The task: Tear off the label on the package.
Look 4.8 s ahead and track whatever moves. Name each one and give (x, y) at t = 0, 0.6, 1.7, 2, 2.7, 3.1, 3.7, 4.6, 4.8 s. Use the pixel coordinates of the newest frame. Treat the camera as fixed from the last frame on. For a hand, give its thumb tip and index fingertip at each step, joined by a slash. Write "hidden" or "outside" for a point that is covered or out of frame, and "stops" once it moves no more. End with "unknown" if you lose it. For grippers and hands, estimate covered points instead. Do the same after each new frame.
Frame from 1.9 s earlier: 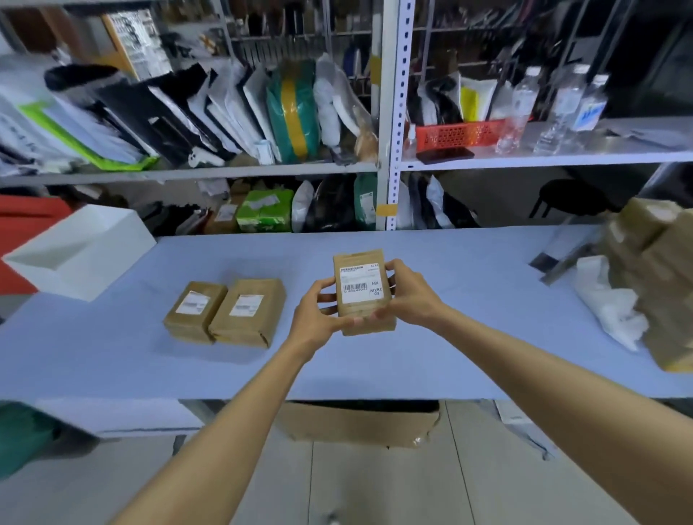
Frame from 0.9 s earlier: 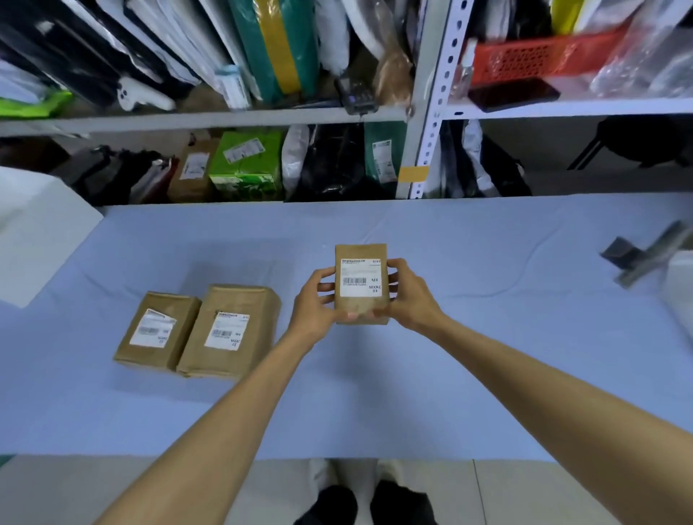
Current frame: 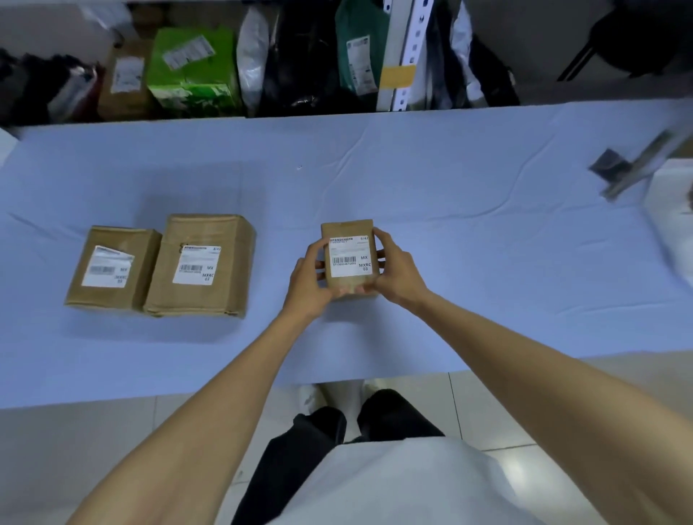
left hand: (351, 288)/(331, 240) (343, 284)/(330, 243) (321, 252)/(315, 241) (327, 244)/(322, 238) (330, 238)/(327, 238) stops

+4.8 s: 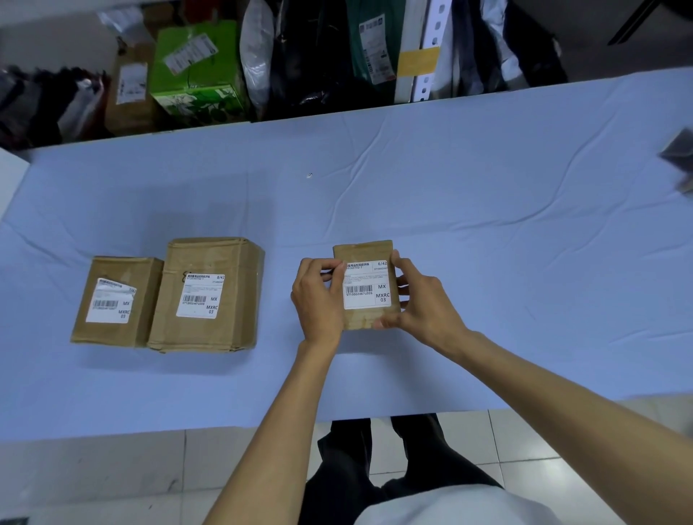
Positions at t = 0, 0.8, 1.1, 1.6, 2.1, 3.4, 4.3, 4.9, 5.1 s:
right hand: (376, 323)/(385, 256) (376, 325)/(385, 255) (376, 324)/(384, 257) (376, 323)/(388, 252) (375, 323)/(388, 250) (370, 326)/(392, 237) (372, 324)/(383, 250) stops

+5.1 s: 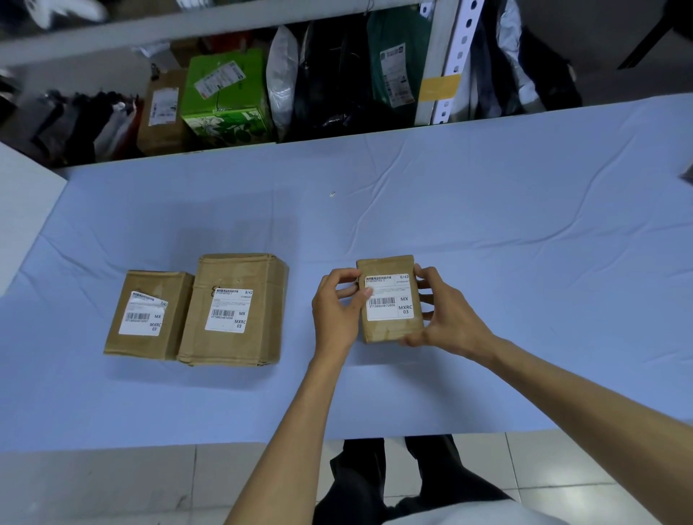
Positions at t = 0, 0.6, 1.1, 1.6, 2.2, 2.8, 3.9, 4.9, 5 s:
left hand: (369, 286)/(362, 275) (367, 280)/(367, 280) (371, 297)/(361, 276) (365, 276)/(364, 281) (364, 282)/(367, 284) (368, 283)/(369, 287) (369, 284)/(367, 291) (362, 281)/(361, 289) (361, 279)/(360, 289)
right hand: (402, 341)/(408, 273) (400, 344)/(407, 273) (399, 343)/(406, 274) (401, 346)/(406, 273) (398, 344)/(406, 272) (398, 343)/(406, 271) (395, 343)/(404, 276) (390, 336)/(396, 260) (390, 334)/(398, 254)

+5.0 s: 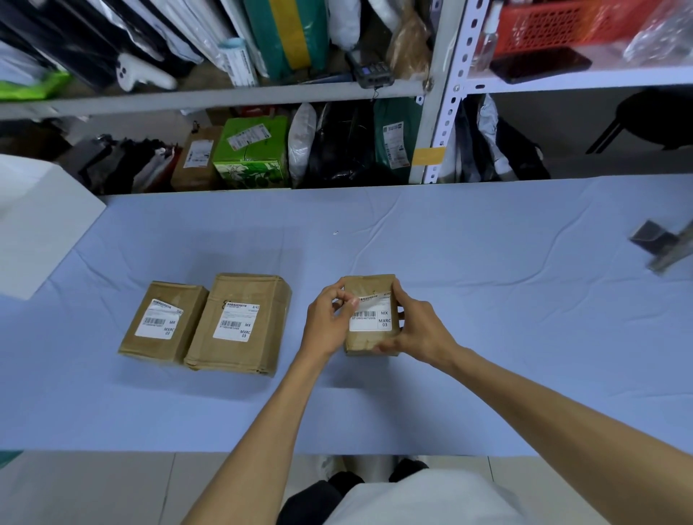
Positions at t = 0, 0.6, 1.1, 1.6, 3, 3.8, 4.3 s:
left hand: (355, 298)/(353, 305) (360, 291)/(359, 297) (358, 288)/(357, 297) (362, 292)/(361, 301) (360, 300)/(360, 310) (361, 311)/(362, 318) (360, 309)/(361, 318)

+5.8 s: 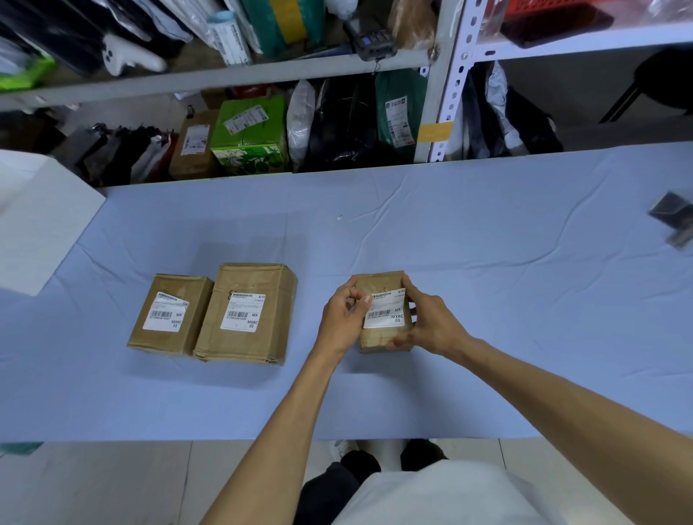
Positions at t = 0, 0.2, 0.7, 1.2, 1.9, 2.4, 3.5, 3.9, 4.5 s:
white shipping label: (384, 308) (384, 309) (385, 309) (386, 310) (387, 310) (387, 310) (350, 248) (349, 250) (350, 256)
left hand: (369, 295)/(368, 306) (369, 294)/(369, 305) (370, 295)/(369, 305) (370, 295)/(372, 306) (370, 295)/(372, 307) (369, 298)/(372, 308) (373, 315)/(345, 269) (376, 328)/(348, 276) (369, 327)/(342, 279)
right hand: (390, 345)/(402, 272) (389, 345)/(402, 272) (397, 348)/(400, 279) (397, 348)/(400, 280) (398, 346)/(401, 279) (397, 348)/(400, 280) (380, 337)/(414, 261) (377, 331)/(403, 274) (369, 343)/(396, 274)

